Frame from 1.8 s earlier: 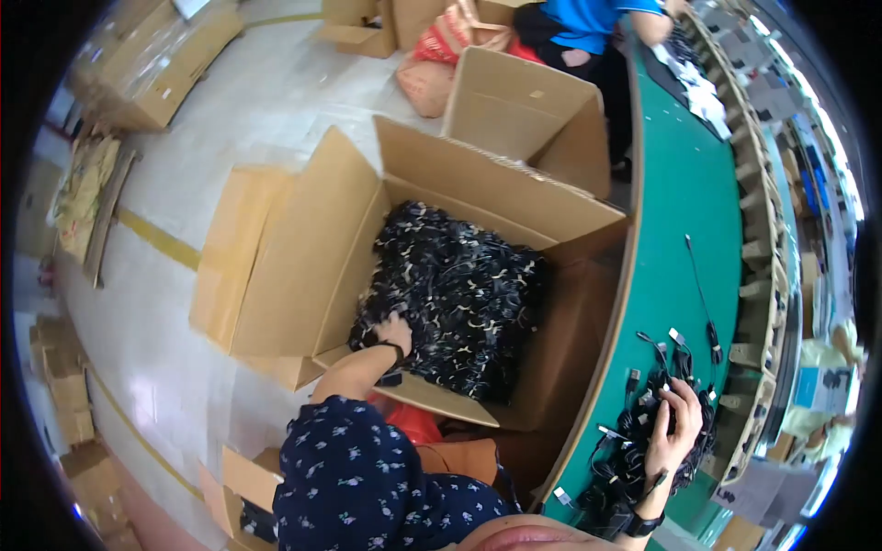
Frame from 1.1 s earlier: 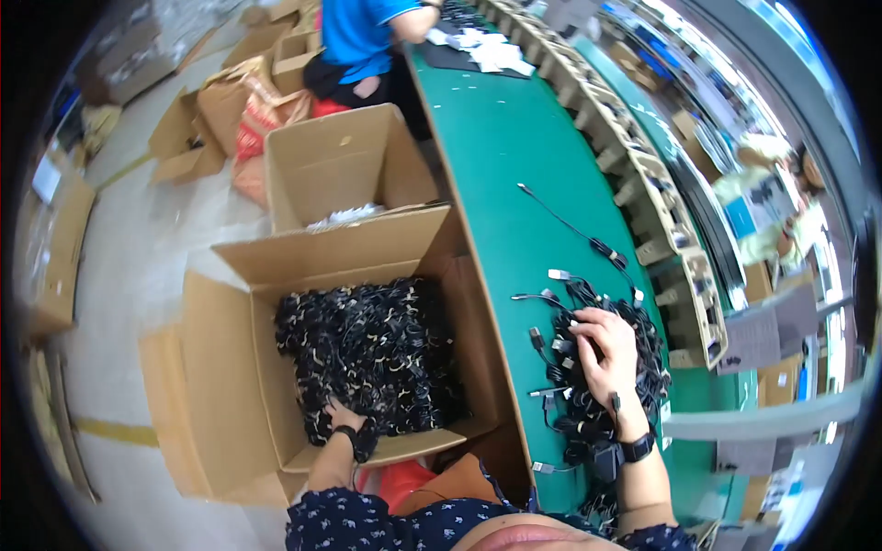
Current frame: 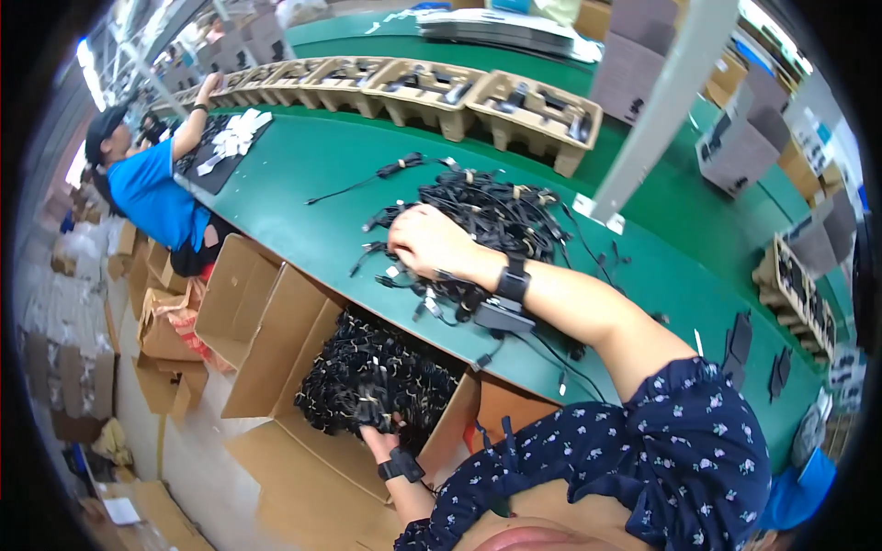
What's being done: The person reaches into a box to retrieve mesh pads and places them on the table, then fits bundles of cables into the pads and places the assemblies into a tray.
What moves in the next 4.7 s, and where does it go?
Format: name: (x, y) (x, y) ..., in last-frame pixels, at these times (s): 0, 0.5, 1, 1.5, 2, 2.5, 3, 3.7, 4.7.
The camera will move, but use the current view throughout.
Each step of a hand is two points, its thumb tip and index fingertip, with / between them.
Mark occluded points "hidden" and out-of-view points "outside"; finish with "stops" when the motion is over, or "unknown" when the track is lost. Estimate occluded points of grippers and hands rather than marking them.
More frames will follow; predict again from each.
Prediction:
bunch of black cables: (372, 402) (300, 276) (386, 196) (385, 181) (567, 231) hidden hidden hidden hidden
crumpled packing paper: hidden hidden hidden hidden hidden (644, 513) (644, 513) (612, 498) (595, 497)
left hand: (363, 406)/(373, 398) (265, 288)/(285, 265) (359, 197)/(359, 178) (364, 163)/(355, 148) (572, 258)/(592, 230) (727, 399)/(743, 399) (724, 449)/(739, 460) (750, 450)/(752, 460) (756, 449)/(758, 450)
right hand: (406, 252)/(405, 250) (407, 237)/(402, 235) (644, 239)/(638, 231) (618, 352)/(621, 335) (688, 373)/(703, 357) (728, 426)/(742, 422) (607, 508)/(614, 507) (583, 506)/(597, 498) (589, 482)/(590, 482)

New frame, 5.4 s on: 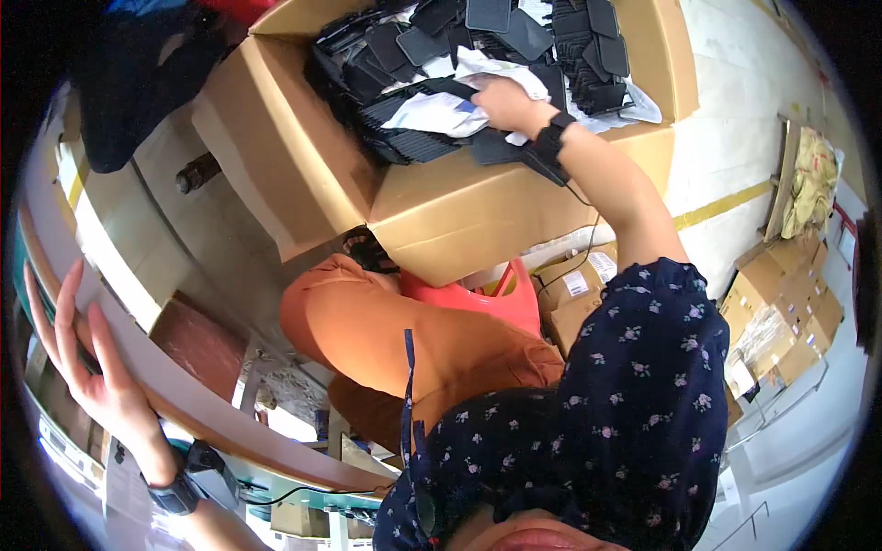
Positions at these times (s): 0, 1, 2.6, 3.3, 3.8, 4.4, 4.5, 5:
crumpled packing paper: (469, 96) (522, 97) (607, 84) (457, 128) (457, 295) (369, 408) (345, 440) (451, 384)
left hand: (87, 308)/(77, 264) (85, 296)/(76, 252) (90, 314)/(80, 271) (85, 297)/(78, 255) (97, 303)/(43, 260) (339, 443)/(312, 336) (302, 474)/(284, 384) (395, 388)/(431, 379)
right hand: (489, 111)/(485, 107) (513, 132)/(514, 95) (598, 104)/(605, 100) (452, 209)/(449, 204) (480, 355)/(447, 305) (409, 470)/(374, 433) (455, 424)/(459, 353) (529, 370)/(425, 337)

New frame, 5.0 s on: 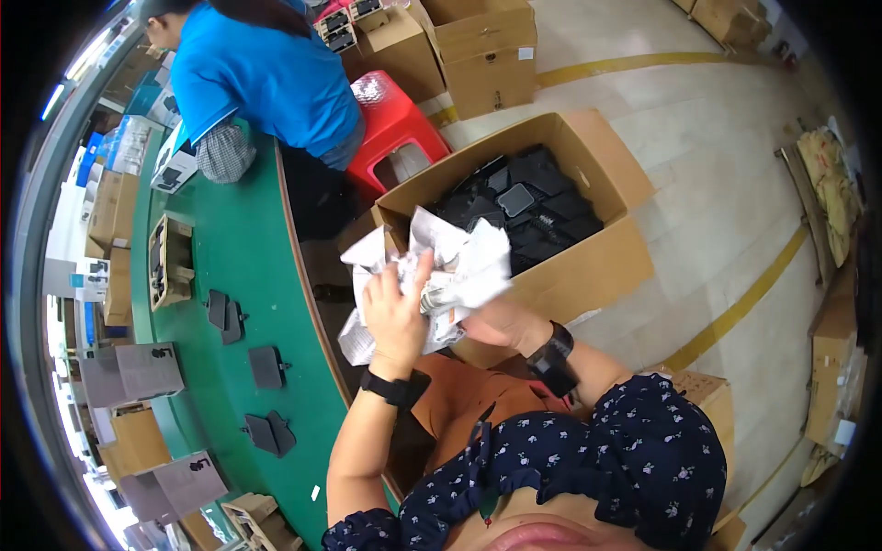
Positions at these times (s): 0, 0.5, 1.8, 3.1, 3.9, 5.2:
crumpled packing paper: (430, 282) (456, 216) (504, 154) hidden hidden hidden
stack of black mesh pads: hidden hidden hidden hidden (477, 285) (250, 387)
left hand: (410, 290)/(416, 254) (389, 281)/(358, 251) (311, 232)/(300, 195) (270, 231)/(256, 219) (247, 241)/(243, 233) (333, 270)/(311, 249)
right hand: (457, 270)/(424, 268) (487, 214)/(470, 199) (498, 147)/(507, 126) (495, 234)/(502, 227) (471, 293)/(476, 269) (248, 402)/(236, 364)

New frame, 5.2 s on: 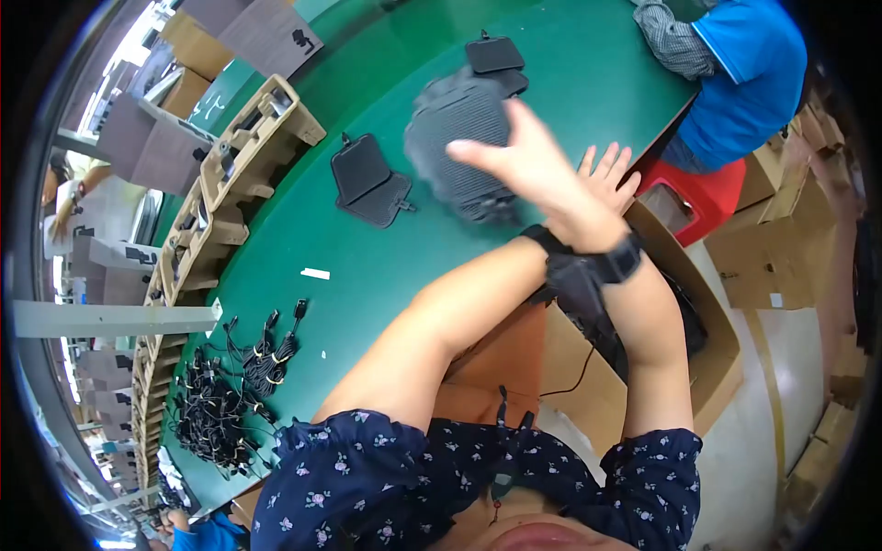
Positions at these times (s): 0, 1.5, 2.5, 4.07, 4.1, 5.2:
stack of black mesh pads: (462, 145) hidden hidden (363, 269) stops
stack of black mesh pads: hidden (641, 359) (636, 349) (268, 309) (264, 306) (287, 302)
left hand: (606, 195)/(625, 167) (595, 189)/(612, 172) (597, 183)/(604, 164) (300, 327)/(235, 296) (293, 321)/(235, 292) (278, 300)/(269, 282)
right hand: (449, 154)/(473, 108) (618, 362)/(643, 340) (634, 346)/(637, 324) (285, 293)/(288, 233) (278, 290)/(282, 238) (296, 265)/(300, 246)

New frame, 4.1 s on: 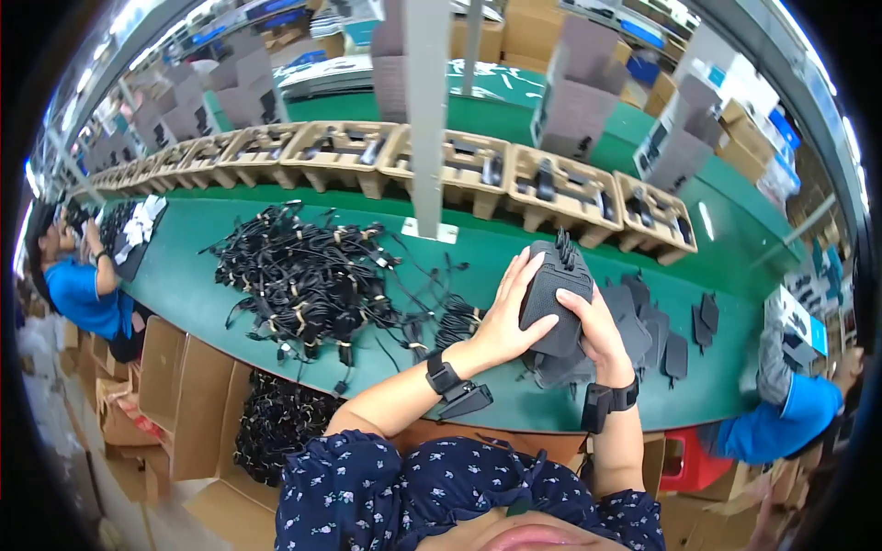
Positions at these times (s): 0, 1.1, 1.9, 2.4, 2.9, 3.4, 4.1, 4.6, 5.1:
stack of black mesh pads: (555, 296) (517, 293) (473, 279) stops
black mesh pad: hidden (544, 301) (602, 294) (580, 280) (676, 203) (665, 210) (679, 215) stops
coiled black cable: hidden hidden hidden hidden hidden hidden (422, 309) (430, 317) (549, 265)
left hand: (556, 325)/(545, 260) (507, 282)/(498, 257) (532, 293)/(527, 252) (559, 310)/(558, 292) (388, 345)/(385, 326) (405, 358)/(408, 344) (404, 360)/(405, 340) (421, 318)/(418, 292) (467, 316)/(479, 326)
right hand: (565, 296)/(575, 264) (554, 284)/(558, 273) (617, 287)/(615, 276) (595, 288)/(589, 281) (687, 205)/(692, 198) (671, 215)/(677, 198) (445, 341)/(429, 316) (445, 330)/(437, 304) (463, 343)/(444, 294)

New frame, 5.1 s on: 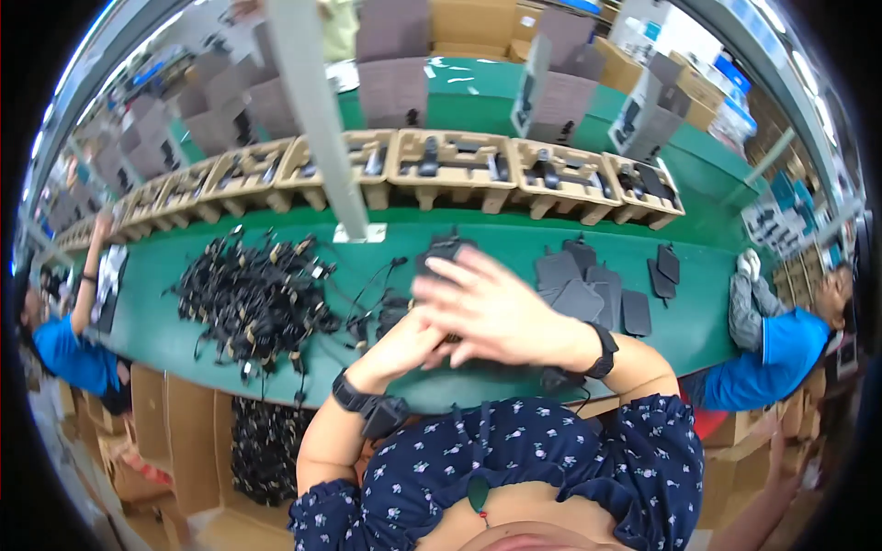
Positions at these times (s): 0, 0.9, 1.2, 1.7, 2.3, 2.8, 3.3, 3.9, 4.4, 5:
coiled black cable: (529, 246) (631, 177) (632, 177) (623, 163) hidden hidden hidden hidden hidden hidden
coiled black cable: hidden (382, 324) (382, 324) (382, 324) (382, 324) (382, 324) (377, 325) (373, 321) (322, 292) (335, 257)
black mesh pad: hidden (424, 283) (424, 283) (424, 283) (424, 283) (424, 283) (424, 283) (465, 287) (505, 271) (633, 170)
black mesh pad: hidden hidden hidden hidden hidden hidden hidden (471, 273) (483, 239) (483, 239)
left hand: (455, 313)/(470, 321) (330, 280)/(325, 266) (327, 281)/(320, 265) (323, 282)/(316, 267) (319, 282)/(314, 268) (324, 288)/(322, 277) (377, 341)/(370, 311) (369, 351)/(365, 336) (302, 312)/(305, 306) (309, 274)/(306, 262)
right hand: (458, 342)/(430, 294) (634, 172)/(639, 165) (640, 165)/(639, 164) (615, 161)/(621, 166) (622, 163)/(631, 166) (628, 171)/(632, 170) (485, 271)/(455, 230) (501, 305)/(469, 300) (530, 271)/(526, 258) (653, 147)/(655, 152)

